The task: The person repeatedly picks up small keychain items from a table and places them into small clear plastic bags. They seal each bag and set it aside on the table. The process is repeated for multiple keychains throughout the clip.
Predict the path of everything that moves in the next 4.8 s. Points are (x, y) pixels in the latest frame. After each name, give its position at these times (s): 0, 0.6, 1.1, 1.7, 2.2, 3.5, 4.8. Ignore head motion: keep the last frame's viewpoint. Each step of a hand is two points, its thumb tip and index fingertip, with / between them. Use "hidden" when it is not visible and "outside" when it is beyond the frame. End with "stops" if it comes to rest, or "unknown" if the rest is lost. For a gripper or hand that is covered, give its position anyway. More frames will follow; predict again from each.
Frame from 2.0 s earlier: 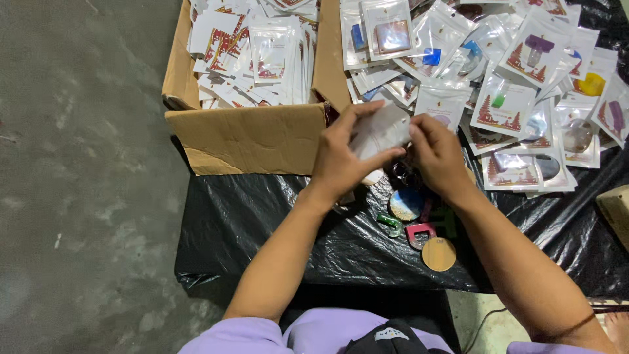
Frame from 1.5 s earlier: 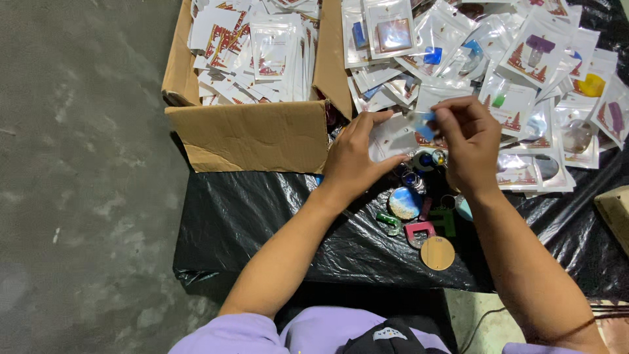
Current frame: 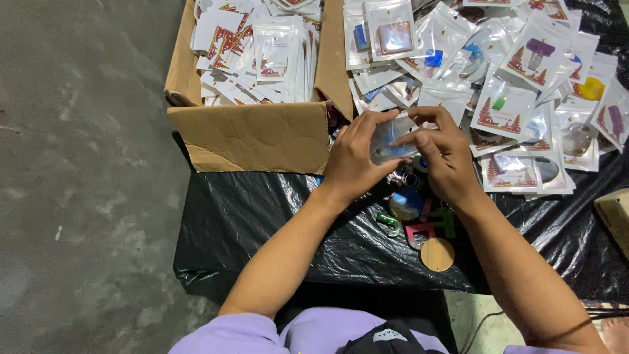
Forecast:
clear zip bag with printed card: (393, 140) (390, 137) (390, 154) (401, 151) (395, 157) (449, 22) (449, 22)
blue letter V keychain: (397, 149) (382, 155) (388, 169) (399, 170) (394, 174) (450, 29) (450, 29)
clear zip bag with printed card: (274, 52) (274, 52) (274, 52) (274, 52) (274, 52) (274, 52) (252, 9)
left hand: (401, 159)/(393, 119) (395, 162)/(391, 113) (390, 131)/(392, 128) (395, 134)/(391, 141) (369, 130)/(381, 127) outside (238, 28)/(248, 38)
right hand: (418, 133)/(395, 141) (397, 145)/(393, 136) (418, 124)/(436, 104) (407, 133)/(409, 143) (421, 126)/(408, 139) (475, 109)/(486, 96) (464, 112)/(469, 102)

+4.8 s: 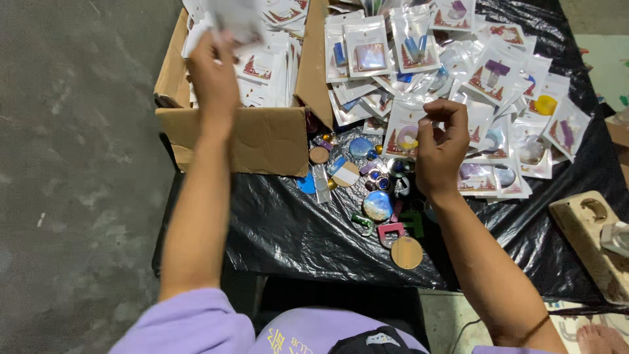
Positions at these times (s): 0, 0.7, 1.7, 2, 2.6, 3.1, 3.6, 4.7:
clear zip bag with printed card: (237, 22) (365, 128) (367, 142) (366, 140) (373, 145) (374, 150) (367, 147) (369, 143)
left hand: (224, 37)/(233, 47) (367, 160)/(349, 98) (371, 163)/(363, 117) (369, 162)/(360, 116) (370, 166)/(371, 114) (370, 169)/(374, 117) (366, 166)/(368, 114) (367, 166)/(365, 111)
right hand: (426, 119)/(430, 111) (386, 134)/(382, 133) (383, 149)/(395, 136) (377, 147)/(383, 134) (383, 147)/(386, 145) (378, 154)/(387, 149) (370, 148)/(382, 141) (375, 145)/(378, 145)

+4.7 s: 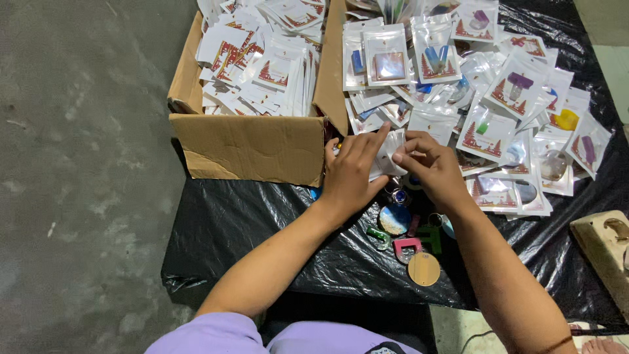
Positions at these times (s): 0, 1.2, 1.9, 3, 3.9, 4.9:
clear zip bag with printed card: (386, 154) (374, 141) (380, 145) (381, 149) (387, 165) (380, 178)
round blue keychain: hidden hidden hidden (370, 160) (386, 177) (381, 191)
left hand: (384, 178)/(386, 123) (381, 164)/(367, 106) (383, 166)/(373, 113) (382, 172)/(381, 119) (386, 154)/(384, 158) (358, 156)/(374, 153)
right hand: (393, 157)/(397, 157) (380, 174)/(389, 158) (393, 168)/(399, 154) (401, 149)/(386, 150) (394, 151)/(397, 145) (409, 151)/(389, 148)

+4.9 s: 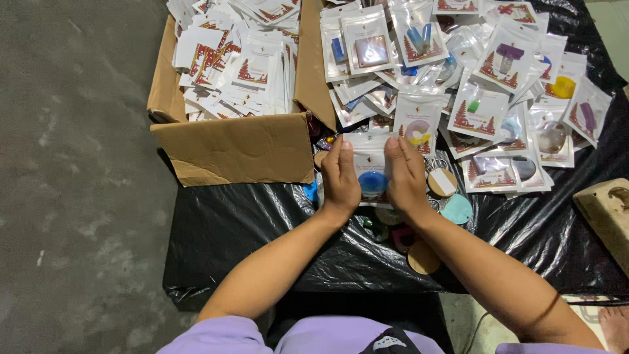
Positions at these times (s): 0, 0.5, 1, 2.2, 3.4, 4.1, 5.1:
clear zip bag with printed card: (370, 169) (353, 154) (372, 87) (381, 43) stops
round blue keychain: (371, 183) (357, 166) (373, 98) (381, 48) stops
clear zip bag with printed card: (257, 63) (257, 63) (257, 63) (257, 63) (246, 78) (372, 112) (383, 145)
left hand: (345, 149)/(362, 143) (323, 134)/(338, 143) (367, 117)/(342, 97) (274, 90)/(248, 71) (240, 55)/(234, 49) (365, 125)/(328, 102) (384, 174)/(390, 118)
right hand: (396, 139)/(376, 137) (360, 178)/(368, 134) (428, 109)/(442, 104) (432, 118)/(439, 108) (429, 119)/(431, 112) (403, 124)/(402, 129) (394, 150)/(404, 151)

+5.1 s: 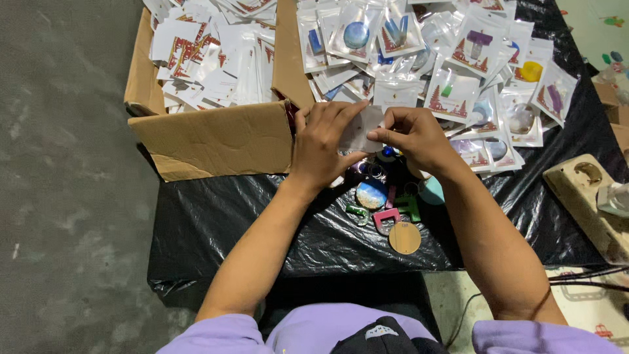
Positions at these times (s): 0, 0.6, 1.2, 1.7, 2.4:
round teal keychain: (431, 191) (431, 191) (431, 185) (423, 179) (381, 115)
left hand: (363, 159)/(365, 101) (363, 143)/(349, 99) (364, 144)/(349, 98) (365, 144)/(348, 100) (364, 150)/(349, 101)
right hand: (372, 135)/(381, 135) (415, 229)/(403, 169) (407, 190)/(406, 163) (432, 184)/(431, 181) (388, 113)/(391, 96)

